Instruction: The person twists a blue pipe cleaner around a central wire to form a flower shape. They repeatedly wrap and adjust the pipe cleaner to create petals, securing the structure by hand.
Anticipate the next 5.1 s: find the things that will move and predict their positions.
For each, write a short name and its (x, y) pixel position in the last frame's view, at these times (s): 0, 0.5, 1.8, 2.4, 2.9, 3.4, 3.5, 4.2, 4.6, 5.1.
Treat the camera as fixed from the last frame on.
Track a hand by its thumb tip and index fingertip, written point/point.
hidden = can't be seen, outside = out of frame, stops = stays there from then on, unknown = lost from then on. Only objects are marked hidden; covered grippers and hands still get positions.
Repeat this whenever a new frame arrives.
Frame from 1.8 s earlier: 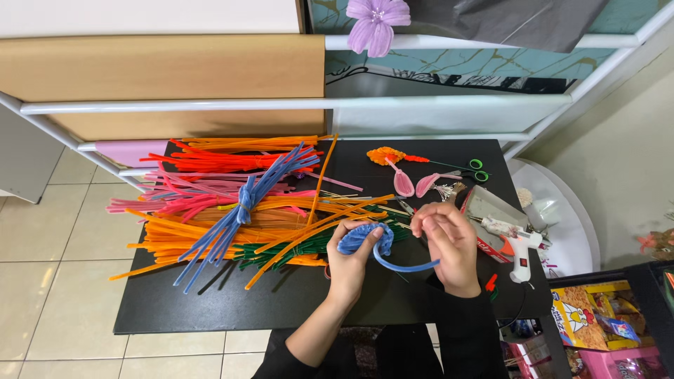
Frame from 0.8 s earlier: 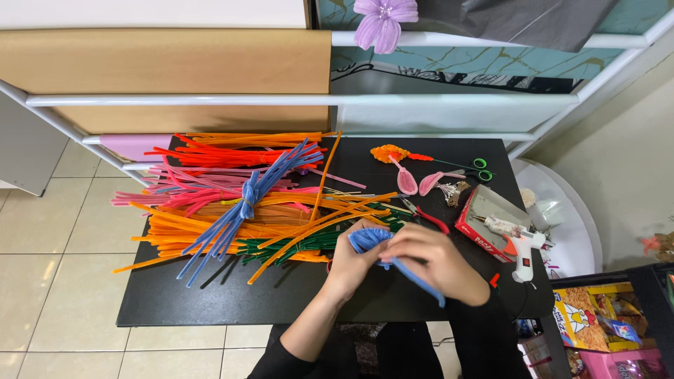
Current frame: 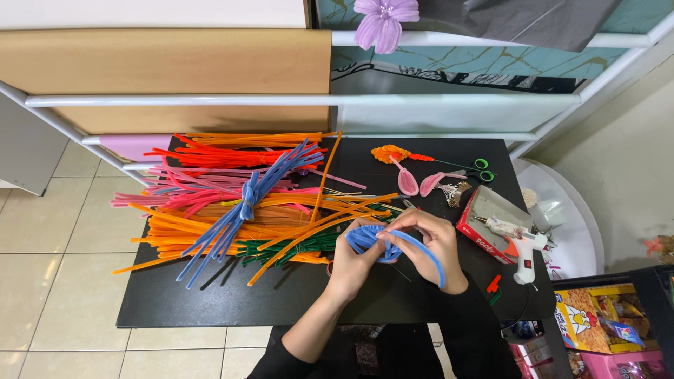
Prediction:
blue pipe cleaner petal on wire: (373, 242) (374, 240) (375, 240) (367, 232) (377, 238) (382, 234) stops
left hand: (396, 243)/(392, 232) (394, 238)/(390, 232) (390, 243)/(392, 215) (380, 233)/(380, 209) (383, 237)/(392, 223) (390, 248)/(388, 226) (387, 245)/(386, 234) (384, 241)/(383, 234) (379, 237)/(383, 238) (384, 243)/(387, 239)
right hand: (380, 234)/(386, 234) (381, 224)/(387, 222) (388, 240)/(392, 236) (382, 235)/(384, 233) (391, 244)/(390, 242) (394, 232)/(397, 238) (396, 233)/(398, 237) (390, 253)/(387, 252) (386, 253)/(392, 256) (392, 238)/(398, 243)

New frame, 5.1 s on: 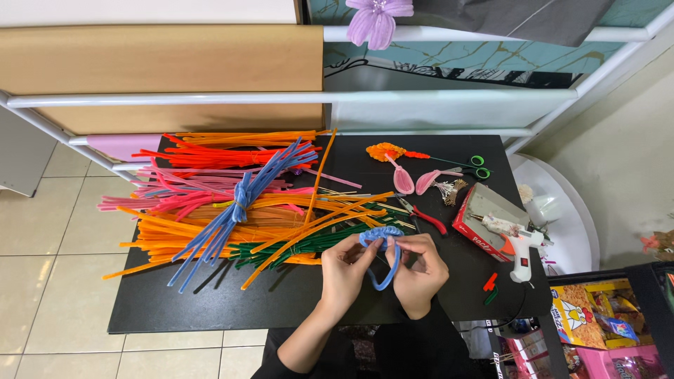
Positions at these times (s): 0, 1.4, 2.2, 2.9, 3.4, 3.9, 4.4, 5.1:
blue pipe cleaner petal on wire: (380, 236) (381, 241) (372, 237) (376, 250) (373, 250) (375, 263) (380, 244) (370, 240)
left hand: (380, 245)/(383, 241) (380, 250)/(376, 237) (372, 244)/(359, 245) (380, 255)/(379, 244) (377, 254)/(375, 245) (380, 269)/(378, 257) (388, 246)/(376, 253) (375, 244)/(379, 243)
right hand: (388, 240)/(394, 245) (400, 240)/(382, 256) (401, 258)/(397, 252) (378, 272)/(375, 274) (395, 267)/(386, 275) (379, 279)/(380, 285) (406, 262)/(400, 254) (397, 270)/(390, 271)

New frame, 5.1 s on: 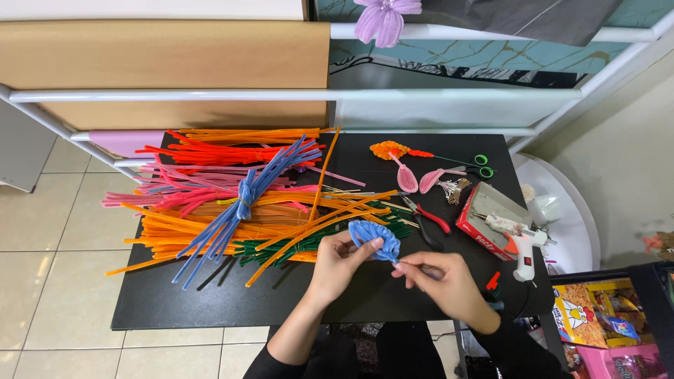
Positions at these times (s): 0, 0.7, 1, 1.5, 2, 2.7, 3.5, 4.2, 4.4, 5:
blue pipe cleaner petal on wire: (374, 239) (366, 249) (369, 254) (368, 264) (369, 264) (369, 257) (365, 242) (368, 246) (371, 245) (366, 241)
left hand: (380, 243)/(384, 241) (382, 254)/(378, 249) (388, 263)/(386, 254) (388, 276)/(387, 268) (387, 279)/(384, 273) (388, 263)/(385, 255) (385, 246)/(384, 243) (386, 243)/(387, 241) (387, 242)/(390, 240) (378, 239)/(382, 237)
right hand: (401, 269)/(394, 270) (403, 258)/(399, 256) (409, 253)/(403, 255) (410, 255)/(401, 256) (409, 255)/(400, 254) (402, 263)/(398, 255) (391, 261)/(390, 258) (393, 249)/(393, 241) (396, 249)/(392, 243) (397, 242)/(385, 238)

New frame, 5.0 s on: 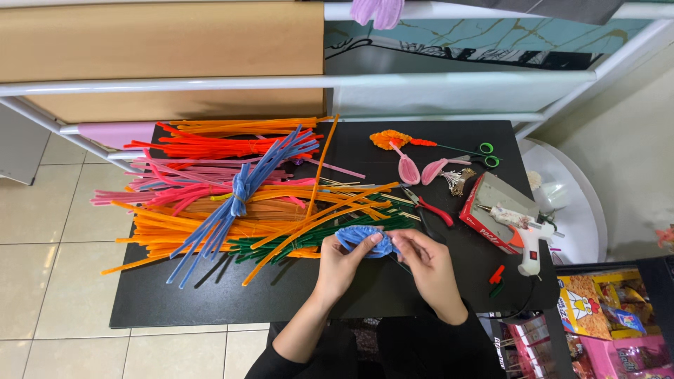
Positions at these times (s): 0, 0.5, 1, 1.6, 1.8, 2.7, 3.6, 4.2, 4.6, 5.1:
blue pipe cleaner petal on wire: (365, 239) (365, 241) (361, 241) (368, 259) (369, 260) (370, 257) (346, 239) (356, 262) (358, 252) (364, 251)
left hand: (378, 238)/(382, 235) (382, 240)/(383, 242) (376, 240)/(379, 238) (388, 264)/(388, 254) (390, 268)/(388, 257) (397, 264)/(392, 252) (368, 235)/(365, 226) (385, 264)/(383, 257) (382, 250)/(383, 245) (387, 249)/(390, 243)
right hand: (398, 240)/(385, 235) (387, 249)/(386, 244) (391, 252)/(384, 243) (411, 250)/(401, 256) (401, 253)/(398, 254) (403, 261)/(397, 253) (407, 296)/(388, 289) (440, 260)/(444, 251) (398, 269)/(397, 267) (399, 264)/(397, 260)

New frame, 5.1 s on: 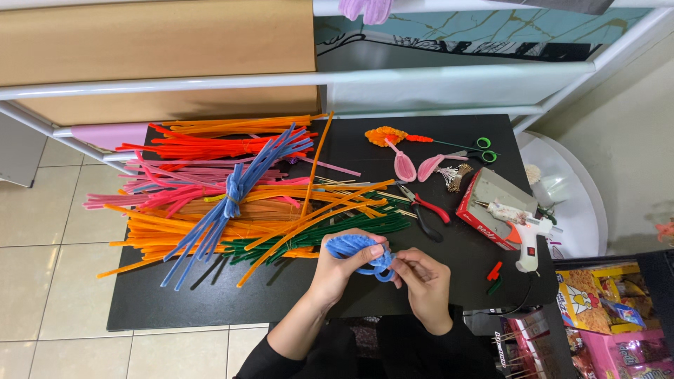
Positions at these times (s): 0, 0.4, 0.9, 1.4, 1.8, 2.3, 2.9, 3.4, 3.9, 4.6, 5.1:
blue pipe cleaner petal on wire: (359, 251) (360, 250) (361, 244) (370, 257) (379, 263) (371, 259) (367, 245) (369, 253) (373, 253) (375, 261) (372, 264)
left hand: (381, 248)/(384, 242) (381, 248)/(384, 241) (383, 241)/(386, 233) (393, 258)/(395, 249) (403, 266)/(404, 257) (396, 266)/(392, 253) (383, 242)/(383, 232) (384, 248)/(384, 239) (378, 246)/(380, 240) (382, 256)/(383, 242) (378, 260)/(382, 246)
right hand: (395, 262)/(393, 259) (394, 264)/(391, 261) (382, 250)/(383, 236) (419, 201)/(412, 202) (434, 157)/(432, 159) (428, 152)/(426, 153) (394, 247)/(393, 231) (395, 252)/(386, 242) (388, 254)/(382, 243) (389, 254)/(386, 239) (384, 255)/(382, 236)

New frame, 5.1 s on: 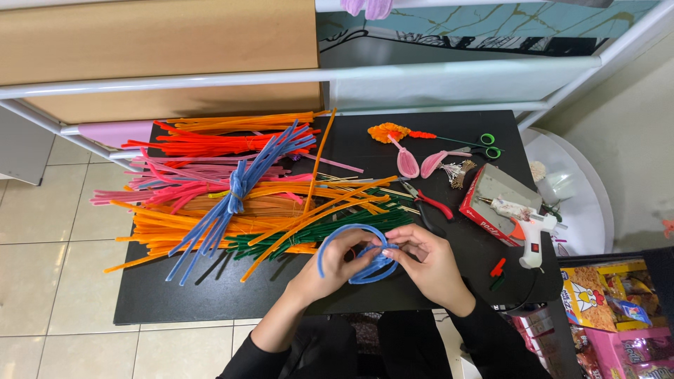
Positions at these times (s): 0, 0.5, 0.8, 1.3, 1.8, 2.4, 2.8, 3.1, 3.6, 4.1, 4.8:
blue pipe cleaner petal on wire: (373, 260) (378, 256) (382, 259) (381, 251) (382, 251) (382, 246) (380, 250) (379, 256) (379, 255) (377, 255) (375, 250)
left hand: (379, 255)/(383, 242) (380, 241)/(381, 232) (380, 250)/(380, 242) (372, 240)/(377, 234) (379, 242)/(383, 231) (376, 240)/(377, 229) (382, 236)/(380, 226) (380, 239)/(377, 233) (377, 242)/(378, 231) (365, 226)/(373, 234) (385, 255)/(385, 244)
right hand: (385, 251)/(383, 232) (390, 246)/(391, 228) (389, 247)/(389, 234) (393, 240)/(399, 230) (385, 238)/(386, 232) (389, 235)/(390, 228) (390, 234)/(386, 230) (388, 235)/(383, 231) (387, 235)/(385, 232) (384, 235)/(384, 232) (391, 230)/(380, 225)

